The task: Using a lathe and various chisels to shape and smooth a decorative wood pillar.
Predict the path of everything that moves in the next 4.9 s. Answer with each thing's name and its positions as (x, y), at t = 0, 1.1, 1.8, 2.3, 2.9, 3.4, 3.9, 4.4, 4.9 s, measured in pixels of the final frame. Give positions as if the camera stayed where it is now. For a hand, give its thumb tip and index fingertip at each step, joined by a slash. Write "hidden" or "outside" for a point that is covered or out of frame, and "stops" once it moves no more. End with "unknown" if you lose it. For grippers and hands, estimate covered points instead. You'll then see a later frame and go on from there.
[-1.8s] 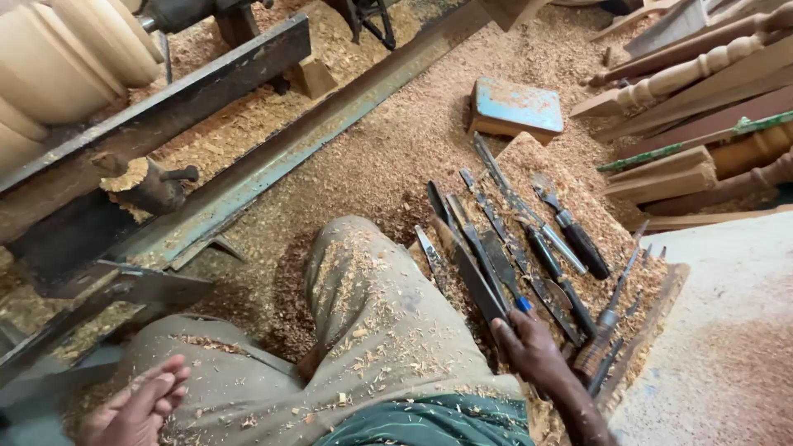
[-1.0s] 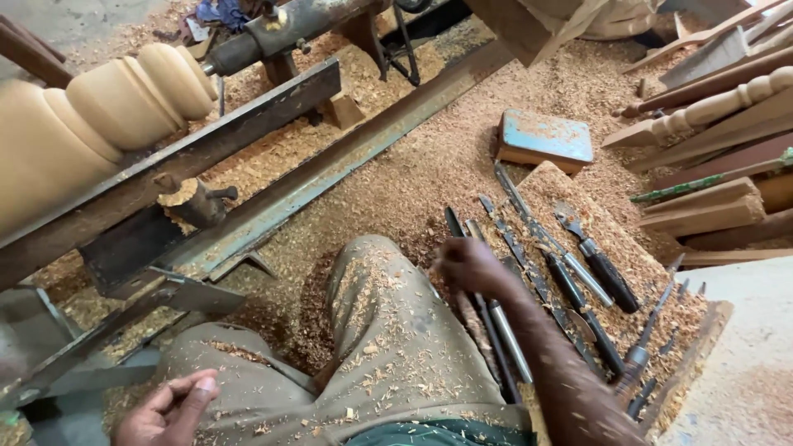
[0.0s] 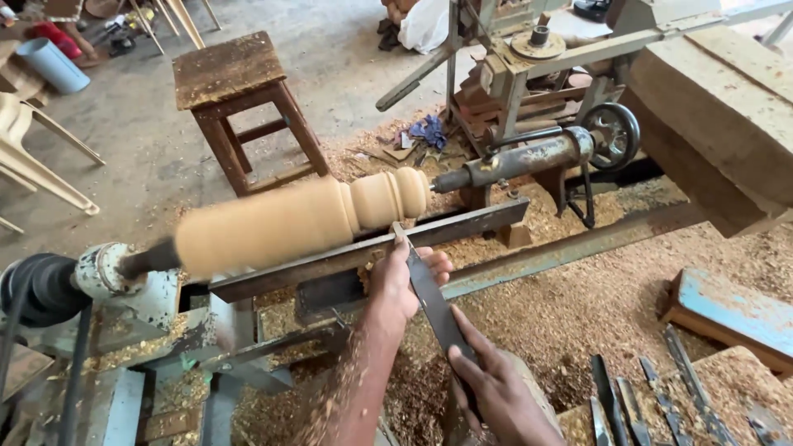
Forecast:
flat dark steel chisel: (439, 316) (464, 301) (424, 322) (431, 326) (473, 300) (445, 317) (438, 321) (434, 324) (458, 305)
left hand: (398, 237)/(428, 250) (389, 230)/(415, 234) stops
right hand: (447, 350)/(449, 306) (467, 310)/(459, 281) (409, 334)/(432, 303) (416, 338)/(434, 306) (471, 305)/(465, 281) (434, 327)/(441, 294) (419, 330)/(436, 300) (417, 337)/(434, 303) (449, 313)/(449, 285)

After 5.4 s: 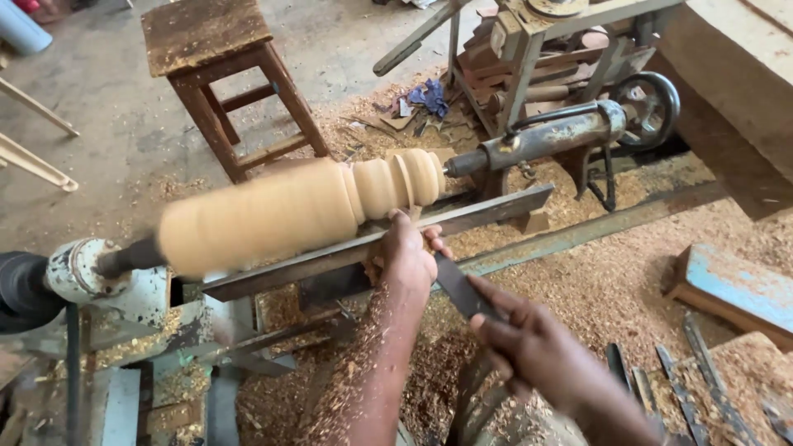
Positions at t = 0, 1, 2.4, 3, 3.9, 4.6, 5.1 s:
flat dark steel chisel: (466, 296) (447, 305) (487, 278) (464, 306) (464, 308) (580, 402) outside
left hand: (391, 210)/(417, 216) (388, 204)/(425, 225) (384, 212)/(417, 218) (400, 205)/(423, 214) (398, 206)/(421, 213) (439, 348)/(452, 346) (385, 431)/outside
right hand: (474, 316)/(471, 278) (457, 329)/(460, 289) (508, 289)/(485, 263) (472, 329)/(470, 288) (470, 330)/(467, 291) (588, 423)/(585, 445) outside

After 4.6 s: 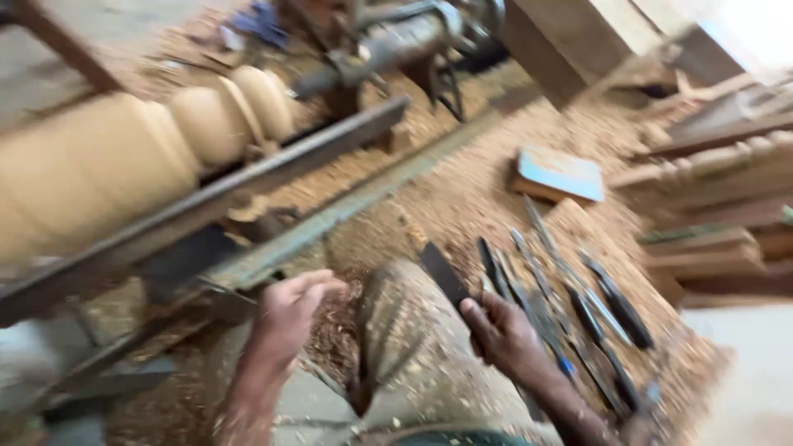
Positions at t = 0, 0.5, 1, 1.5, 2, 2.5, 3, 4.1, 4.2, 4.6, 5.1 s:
flat dark steel chisel: (456, 292) (532, 380) hidden hidden hidden hidden hidden hidden hidden hidden hidden
wood-handled chisel with blue collar: (565, 365) (596, 377) (529, 344) (435, 298) (293, 228) (309, 199) (323, 157) (300, 203) (297, 207) (287, 217) (329, 171)
left hand: (321, 288)/(335, 282) (290, 388)/(294, 403) (342, 346)/(341, 340) (381, 247)/(391, 256) (252, 177)/(288, 191) (264, 170)/(288, 189) (266, 159)/(294, 187) (261, 169)/(281, 201) (259, 170)/(277, 204) (259, 172)/(276, 203) (284, 158)/(304, 179)
right hand: (463, 307)/(465, 325) (550, 385)/(560, 403) (505, 331)/(501, 316) unknown

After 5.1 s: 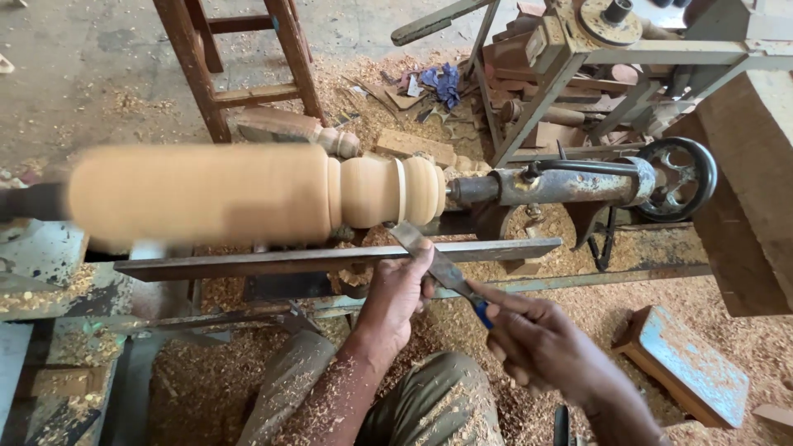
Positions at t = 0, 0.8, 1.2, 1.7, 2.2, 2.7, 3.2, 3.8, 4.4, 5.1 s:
wood-handled chisel with blue collar: (481, 308) (440, 328) (393, 345) (368, 337) (333, 314) (386, 338) (395, 339) (472, 314) (510, 304) (537, 274)
left hand: (429, 246)/(436, 273) (407, 257)/(408, 283) (412, 262)/(427, 295) (399, 254)/(409, 288) (387, 247)/(387, 278) (415, 257)/(422, 287) (411, 257)/(421, 287) (442, 245)/(455, 270) (442, 252)/(446, 265) (456, 245)/(464, 266)
right hand: (500, 310)/(474, 283) (451, 339)/(434, 314) (404, 328)/(378, 363) (381, 322)/(349, 346) (342, 302)/(310, 313) (396, 320)/(364, 348) (408, 323)/(381, 358) (466, 321)/(467, 300) (493, 312)/(490, 277) (524, 287)/(501, 248)

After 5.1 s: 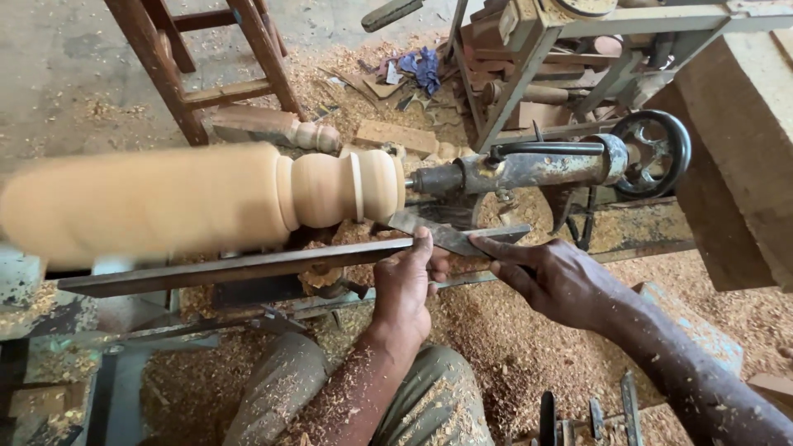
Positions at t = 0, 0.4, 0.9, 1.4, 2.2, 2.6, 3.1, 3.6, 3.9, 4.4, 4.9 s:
wood-handled chisel with blue collar: (511, 256) (502, 269) (476, 305) (472, 305) (411, 320) (391, 328) (366, 328) (319, 316) (329, 315) (375, 336) (449, 330)
left hand: (428, 232)/(437, 252) (422, 233)/(435, 254) (414, 239)/(417, 266) (412, 238)/(415, 261) (393, 242)/(417, 270) (388, 242)/(413, 272) (374, 245)/(391, 277) (361, 244)/(371, 256) (360, 248)/(363, 265) (379, 257)/(389, 296) (418, 252)/(434, 283)
right hand: (496, 271)/(472, 232) (487, 280)/(469, 241) (463, 312)/(459, 265) (475, 295)/(457, 258) (408, 315)/(418, 272) (388, 319)/(404, 269) (352, 320)/(382, 275) (303, 308)/(352, 278) (308, 316)/(347, 277) (378, 333)/(397, 284) (458, 316)/(444, 273)

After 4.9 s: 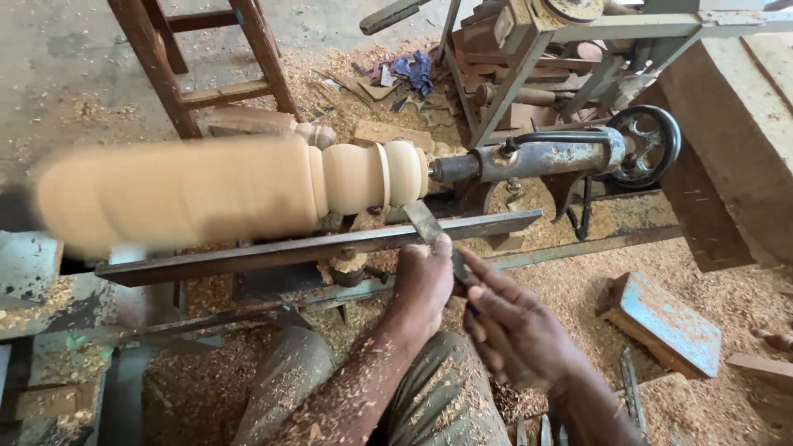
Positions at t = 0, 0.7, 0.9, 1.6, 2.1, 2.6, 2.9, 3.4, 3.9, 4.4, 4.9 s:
wood-handled chisel with blue collar: (472, 306) (436, 306) (421, 305) (343, 298) (401, 307) (463, 304) (481, 295) (506, 272) (512, 248) (509, 265) (486, 284)
left hand: (438, 235)/(454, 264) (421, 236)/(433, 265) (413, 233)/(424, 262) (383, 230)/(379, 238) (403, 232)/(408, 267) (434, 232)/(441, 258) (439, 230)/(449, 257) (450, 221)/(459, 258) (451, 213)/(451, 238) (458, 216)/(480, 242) (444, 228)/(456, 253)
right hand: (484, 290)/(466, 253) (433, 301)/(434, 255) (416, 298)/(427, 253) (334, 292)/(375, 257) (404, 296)/(420, 258) (465, 277)/(452, 251) (477, 269)/(461, 240) (496, 260)/(476, 232) (502, 244)/(473, 216) (494, 259)/(475, 233) (469, 278)/(461, 240)

